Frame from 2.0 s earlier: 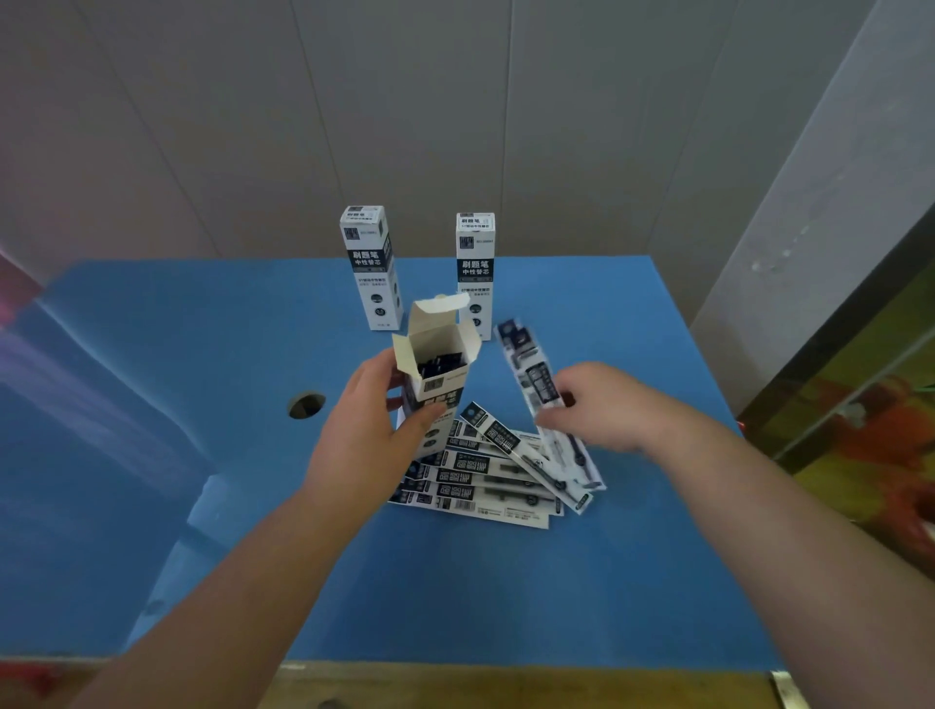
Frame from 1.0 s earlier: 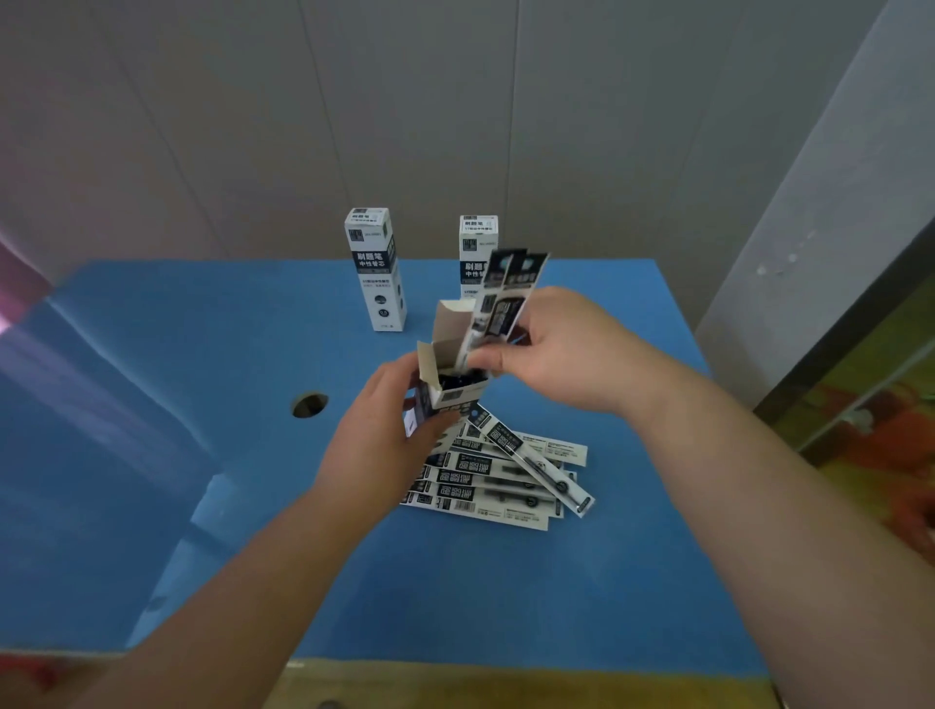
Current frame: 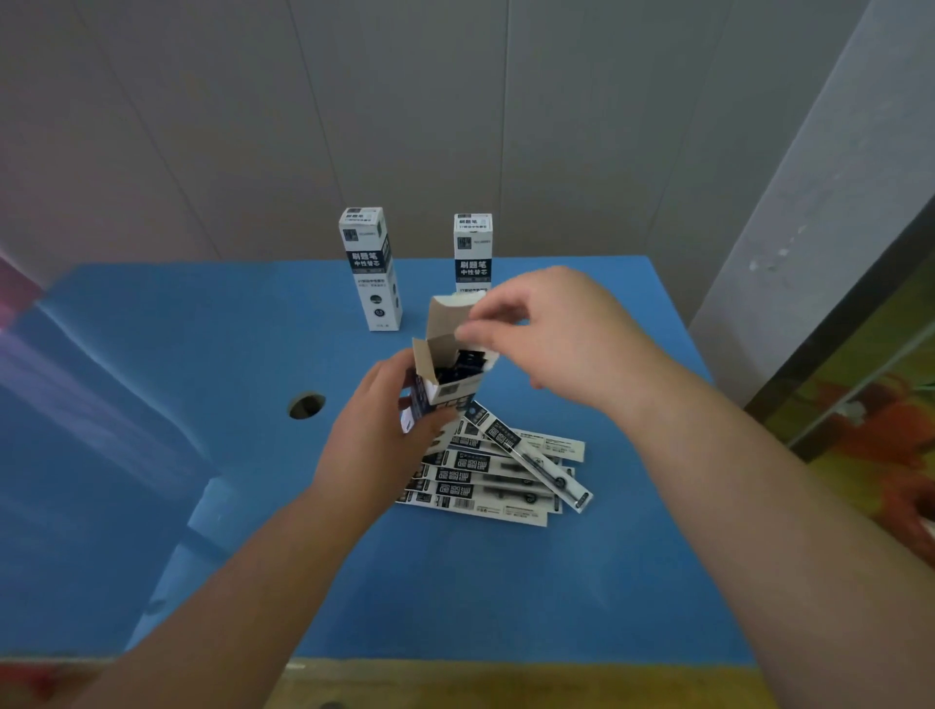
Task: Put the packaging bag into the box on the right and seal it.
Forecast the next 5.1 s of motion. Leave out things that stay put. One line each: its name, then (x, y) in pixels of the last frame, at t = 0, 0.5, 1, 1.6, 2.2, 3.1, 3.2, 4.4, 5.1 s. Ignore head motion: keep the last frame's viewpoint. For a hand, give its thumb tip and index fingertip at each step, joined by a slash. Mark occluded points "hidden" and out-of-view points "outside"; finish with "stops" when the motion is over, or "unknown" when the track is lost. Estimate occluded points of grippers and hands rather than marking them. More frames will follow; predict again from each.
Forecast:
white and black pen refill box: (444, 390) (442, 392) (438, 393) (436, 393) (449, 399) (452, 398) (451, 403) (406, 392) (420, 395)
bunch of pen refill packets: (526, 452) (513, 447) (527, 432) (581, 291) (483, 302) (472, 367) hidden hidden hidden
bunch of pen refill packets: (484, 460) (484, 460) (484, 460) (484, 460) (484, 460) (484, 460) (484, 460) (486, 455) (568, 359)
left hand: (451, 408)/(442, 358) (442, 410)/(426, 356) (441, 408)/(422, 353) (444, 408)/(428, 356) (453, 419)/(444, 364) (456, 416)/(446, 363) (457, 418)/(445, 364) (410, 408)/(391, 358) (423, 411)/(404, 361)
right hand: (458, 326)/(467, 336) (514, 451)/(526, 450) (525, 439)/(532, 442) (527, 309)/(530, 319) (436, 346)/(456, 345) (456, 349)/(474, 355) (454, 363)/(463, 377) (535, 461)/(534, 472) (526, 369)/(533, 372)

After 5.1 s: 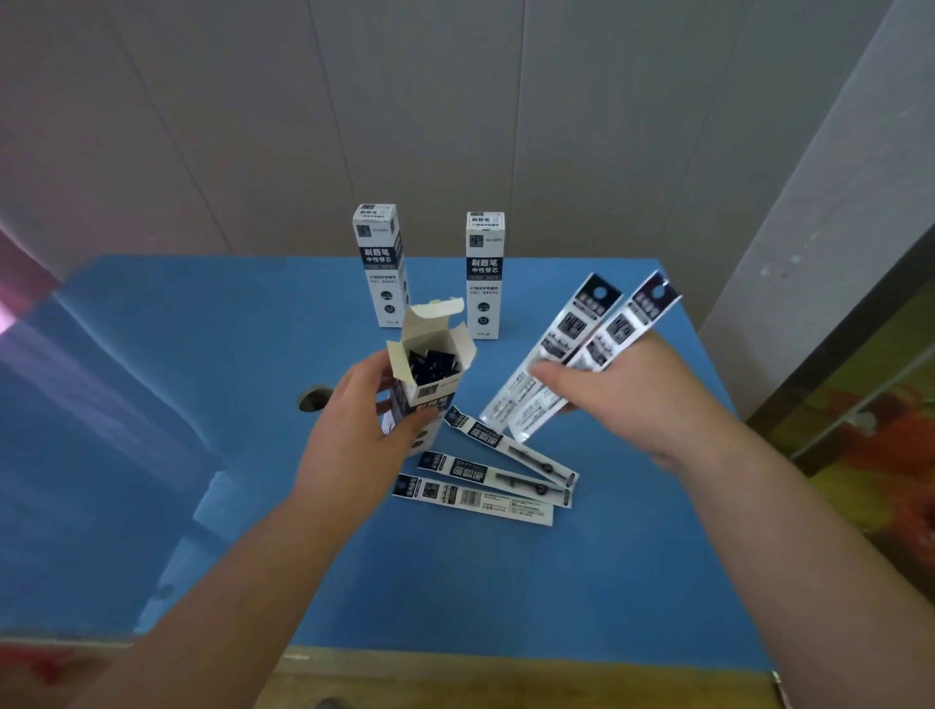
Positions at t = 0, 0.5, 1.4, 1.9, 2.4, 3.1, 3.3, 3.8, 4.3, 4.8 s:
white and black pen refill box: (430, 389) (436, 395) (433, 395) (427, 399) (414, 392) (414, 387) (413, 386) (413, 386) (411, 385) (420, 390)
bunch of pen refill packets: (580, 355) (557, 293) (466, 341) (442, 352) hidden hidden hidden hidden hidden hidden
bunch of pen refill packets: (491, 478) (491, 478) (491, 478) (491, 478) (491, 478) (487, 477) (499, 478) (500, 486) (518, 441) (532, 334)
left hand: (432, 405)/(415, 355) (444, 413)/(434, 362) (439, 420)/(433, 364) (435, 420)/(422, 366) (420, 415)/(397, 363) (418, 408)/(401, 360) (416, 406)/(398, 356) (417, 406)/(400, 353) (415, 403)/(395, 352) (425, 408)/(411, 358)
right hand: (536, 366)/(543, 368) (501, 305)/(506, 303) (428, 368)/(446, 359) (429, 360)/(441, 359) (479, 402)/(510, 371) (548, 471)/(549, 478) (541, 481)/(543, 472) (552, 488)/(553, 489) (527, 477)/(556, 474) (491, 372)/(492, 357)

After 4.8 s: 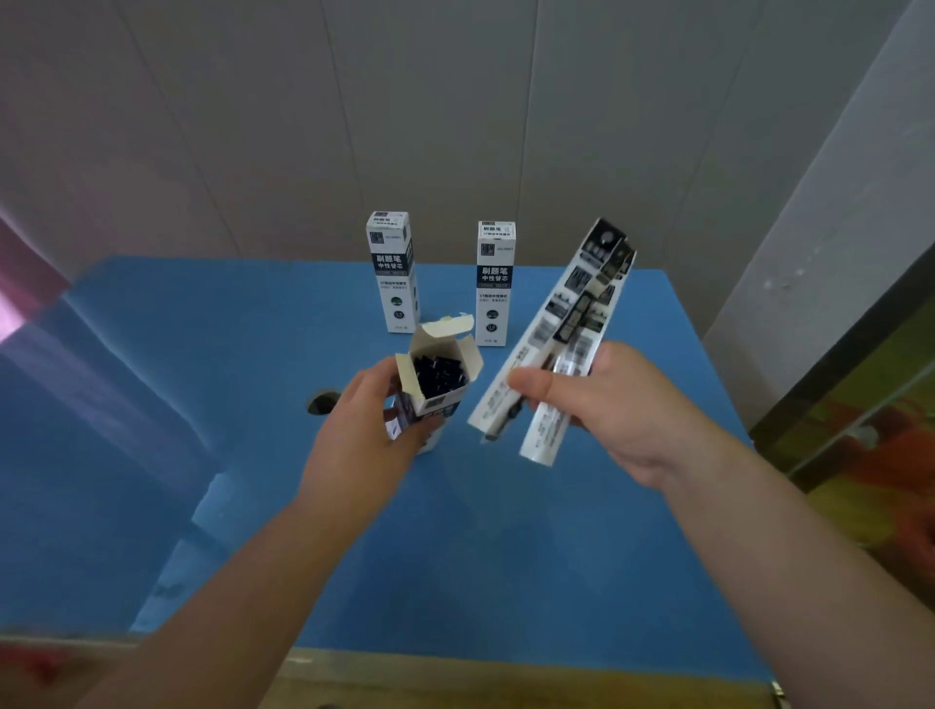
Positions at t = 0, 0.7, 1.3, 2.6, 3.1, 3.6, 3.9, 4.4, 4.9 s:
white and black pen refill box: (432, 395) (465, 415) (470, 418) (471, 405) (476, 404) (468, 400) (467, 401) (480, 420) (480, 424)
bunch of pen refill packets: (562, 342) (507, 278) (496, 275) (510, 330) hidden hidden hidden hidden hidden
left hand: (437, 413)/(425, 363) (464, 436)/(461, 380) (471, 436)/(466, 377) (471, 426)/(464, 365) (477, 427)/(473, 369) (468, 419)/(457, 357) (464, 418)/(453, 340) (468, 352)/(474, 313) (463, 367)/(485, 360)
right hand: (506, 378)/(507, 363) (461, 329)/(467, 328) (458, 313)/(474, 334) (491, 353)/(510, 344) (495, 366)/(493, 381) (475, 362)/(479, 369) (479, 379)/(493, 340) (487, 402)/(480, 369) (501, 392)/(509, 378)

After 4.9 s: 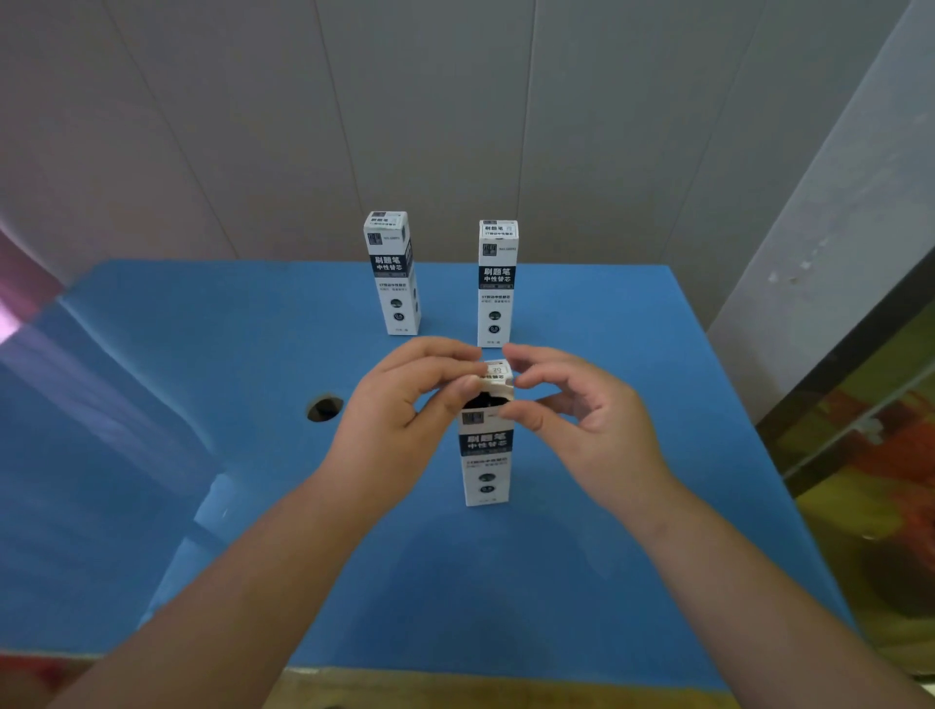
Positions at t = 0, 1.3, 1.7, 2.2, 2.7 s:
white and black pen refill box: (486, 437) (484, 438) (518, 415) (597, 322) (607, 296)
left hand: (468, 377)/(491, 369) (471, 468)/(475, 400) (508, 459)/(512, 414) (584, 358)/(583, 328) (592, 328)/(592, 302)
right hand: (508, 403)/(516, 388) (498, 438)/(501, 368) (530, 446)/(518, 397) (597, 353)/(592, 313) (609, 325)/(601, 287)

